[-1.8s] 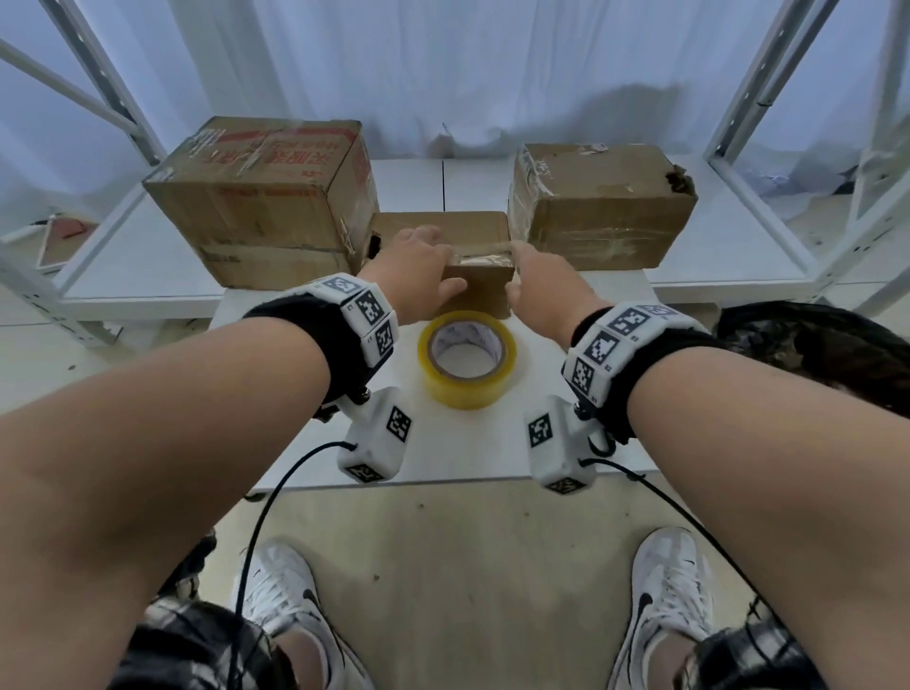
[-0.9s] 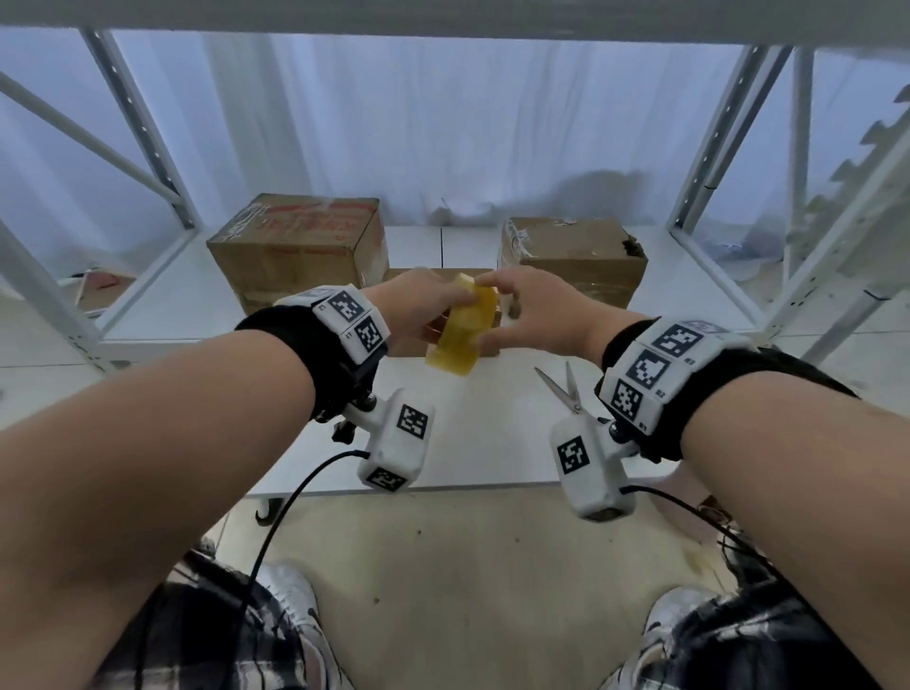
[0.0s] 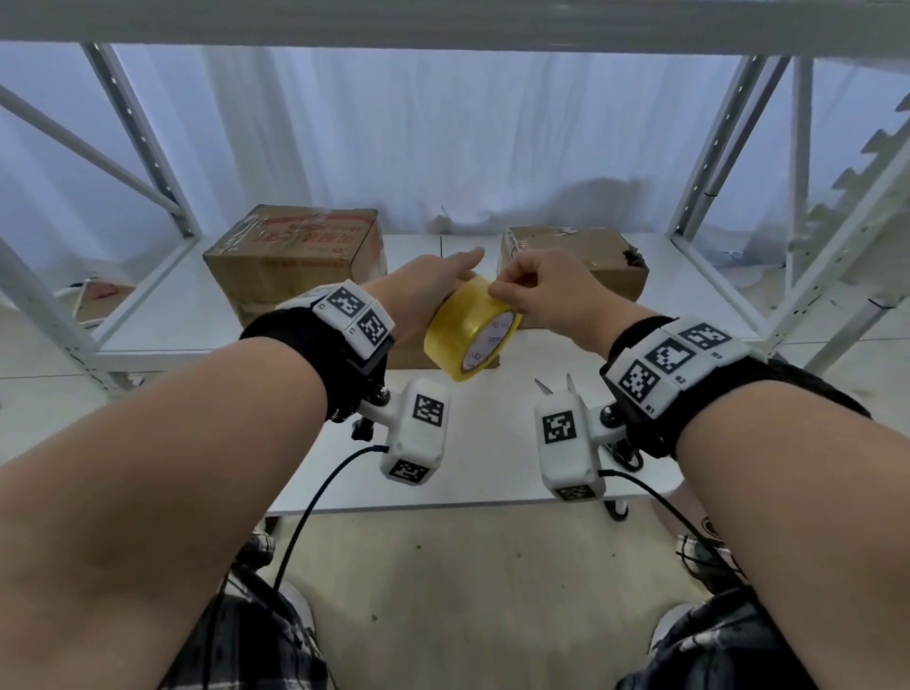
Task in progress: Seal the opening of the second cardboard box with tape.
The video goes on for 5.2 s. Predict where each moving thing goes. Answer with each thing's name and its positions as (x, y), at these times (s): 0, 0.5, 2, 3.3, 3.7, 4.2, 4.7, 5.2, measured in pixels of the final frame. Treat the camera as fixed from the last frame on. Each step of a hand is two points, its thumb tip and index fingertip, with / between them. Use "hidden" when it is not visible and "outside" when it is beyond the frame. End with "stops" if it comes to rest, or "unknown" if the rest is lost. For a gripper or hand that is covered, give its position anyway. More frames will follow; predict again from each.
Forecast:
yellowish packing tape roll: (472, 330) (463, 349) (438, 313) (442, 352) (450, 356) (458, 349) (460, 356) (467, 343)
left hand: (485, 259)/(483, 285) (492, 295)/(493, 293) (481, 271)/(467, 252) (473, 305)/(495, 290) (483, 313)/(499, 278) (491, 307)/(486, 262) (491, 318)/(500, 261) (499, 303)/(460, 296)
right hand: (488, 289)/(497, 294) (492, 309)/(500, 309) (490, 246)/(494, 250) (526, 253)/(530, 255) (529, 254)/(536, 257) (538, 270)/(545, 273) (525, 250)/(532, 254) (529, 228)/(533, 230)

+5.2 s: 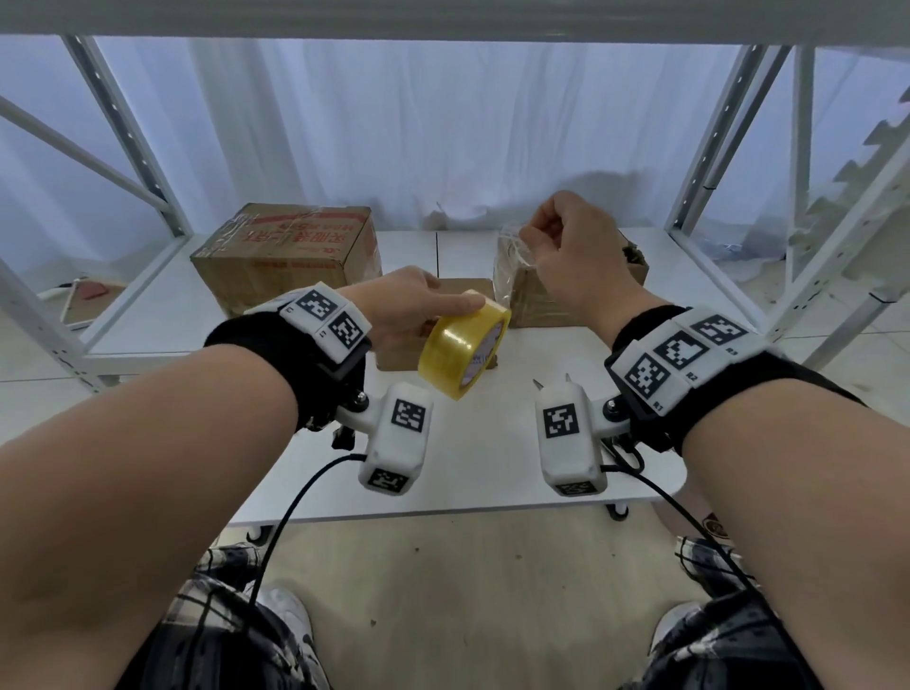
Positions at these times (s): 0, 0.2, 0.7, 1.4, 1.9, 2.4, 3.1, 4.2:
yellowish packing tape roll: (464, 346) (464, 336) (480, 322) (462, 329) (458, 352) (450, 412) (458, 427) (454, 441)
black-handled scissors: (577, 405) (577, 405) (577, 405) (577, 405) (577, 405) (577, 405) (571, 434) (600, 479)
left hand: (496, 306)/(456, 298) (483, 307)/(470, 276) (494, 296)/(495, 259) (492, 290)/(486, 241) (494, 302)/(513, 277) (490, 380)/(508, 355) (492, 380)/(498, 350) (479, 400)/(484, 359)
right hand: (526, 227)/(531, 229) (538, 237)/(545, 240) (536, 236)/(540, 241) (524, 229)/(530, 232) (539, 240)/(543, 243) (551, 362)/(559, 348) (574, 453)/(589, 415) (559, 477)/(586, 477)

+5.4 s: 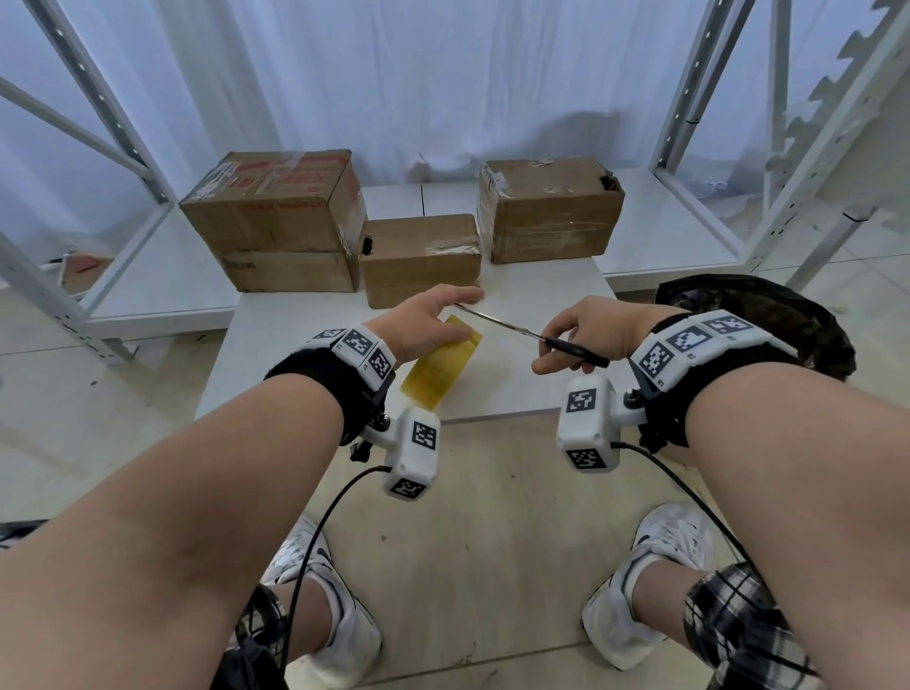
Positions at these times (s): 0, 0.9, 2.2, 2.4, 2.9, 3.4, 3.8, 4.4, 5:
yellowish packing tape roll: (441, 364) (405, 361) (401, 359) (402, 357) (410, 368) (408, 349) stops
strip of clear tape: hidden (459, 281) (457, 274) (457, 274) (479, 254) (446, 206) (449, 202) (444, 207) (445, 213)
left hand: (472, 332)/(487, 294) (446, 337)/(457, 289) (437, 336)/(461, 293) (438, 337)/(461, 298) (453, 329)/(455, 315) (457, 224)/(448, 219) (449, 239)/(445, 241) (450, 257)/(442, 255) (454, 231)/(443, 250)
right hand: (526, 368)/(541, 359) (555, 356)/(573, 347) (480, 269)/(479, 280) (477, 276)/(480, 280) (497, 262)/(497, 265) (465, 240)/(464, 234) (457, 222)/(468, 223) (451, 224)/(459, 216) (460, 237)/(464, 234)

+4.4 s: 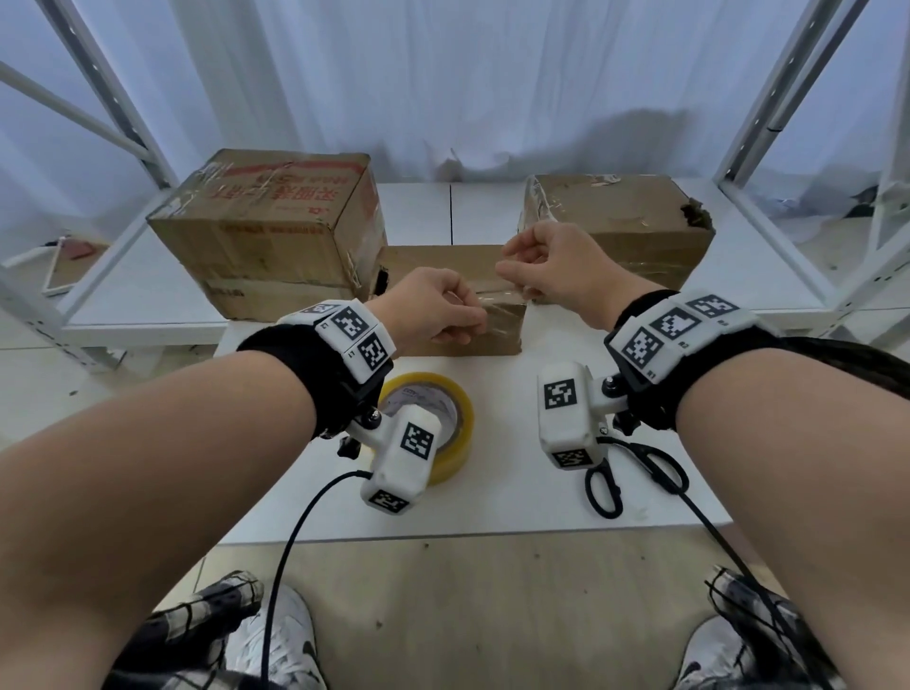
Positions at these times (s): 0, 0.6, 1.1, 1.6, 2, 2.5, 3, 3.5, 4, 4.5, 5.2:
small cardboard box: (452, 299) (452, 299) (452, 299) (452, 299) (452, 299) (452, 299) (452, 299) (452, 299) (467, 301) (453, 296) (468, 287)
strip of clear tape: (499, 294) (498, 297) (489, 298) (483, 301) (483, 299) (472, 299) (486, 299) (486, 300) (490, 239) stops
left hand: (487, 312)/(477, 309) (495, 279)/(478, 300) (487, 304)/(484, 313) (480, 302)/(478, 312) (479, 306)/(478, 318) (485, 303)/(482, 319) (490, 298)/(490, 288) (489, 301)/(480, 288) (426, 281)/(412, 242) (408, 300)/(412, 282) (464, 293)/(458, 293)
right hand: (492, 269)/(503, 257) (502, 286)/(507, 281) (493, 271)/(498, 274) (484, 273)/(488, 279) (505, 264)/(510, 256) (487, 310)/(474, 282) (500, 310)/(493, 275) (497, 304)/(491, 292) (537, 294)/(519, 281) (452, 340)/(468, 300) (486, 300)/(492, 306)

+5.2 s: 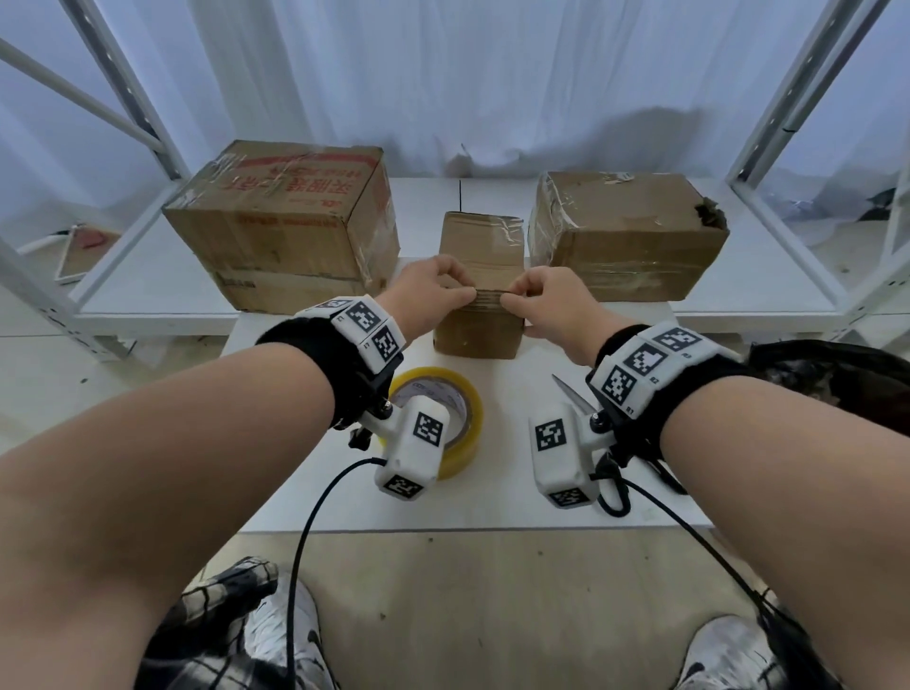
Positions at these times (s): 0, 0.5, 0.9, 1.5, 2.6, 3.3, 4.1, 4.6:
left hand: (475, 289)/(470, 288) (475, 298)/(470, 294) (475, 304)/(473, 297) (475, 302)/(452, 273) (490, 305)/(482, 298) (490, 310)/(477, 305) (488, 293)/(478, 298) (465, 282)/(441, 281)
right hand: (498, 296)/(503, 302) (495, 301)/(504, 301) (497, 308)/(504, 292) (498, 312)/(509, 285) (508, 312)/(498, 301) (504, 313)/(498, 302) (494, 299)/(500, 307) (493, 283)/(501, 296)

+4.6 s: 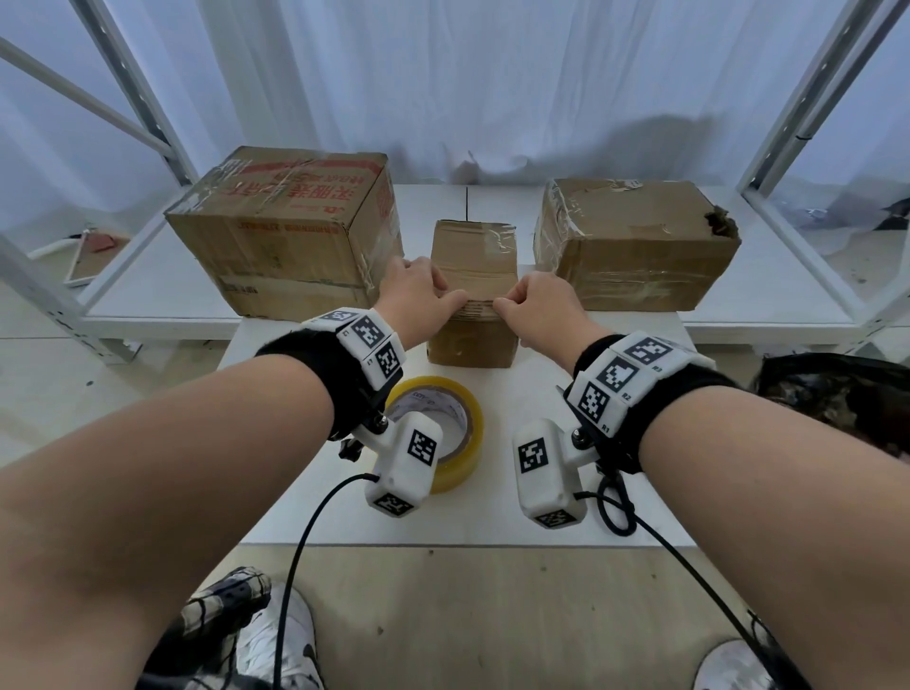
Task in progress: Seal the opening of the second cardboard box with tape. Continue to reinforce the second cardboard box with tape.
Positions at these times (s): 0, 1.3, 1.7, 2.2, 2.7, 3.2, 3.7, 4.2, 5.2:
yellowish packing tape roll: (432, 432) (432, 432) (433, 428) (468, 292) (499, 245) (492, 262) (494, 274) (478, 281) (497, 288)
left hand: (468, 290)/(444, 289) (464, 350)/(455, 339) (453, 470)/(431, 434) (475, 301)/(485, 286) (504, 275)/(516, 251) (529, 231)/(524, 241) (532, 242)/(517, 252) (517, 254)/(496, 262) (534, 250)/(538, 198)
right hand: (497, 292)/(504, 305) (514, 331)/(513, 314) (517, 383)/(514, 361) (515, 282)/(496, 238) (498, 282)/(520, 198) (527, 237)/(530, 209) (557, 224)/(554, 233) (524, 233)/(526, 255) (561, 218)/(559, 235)

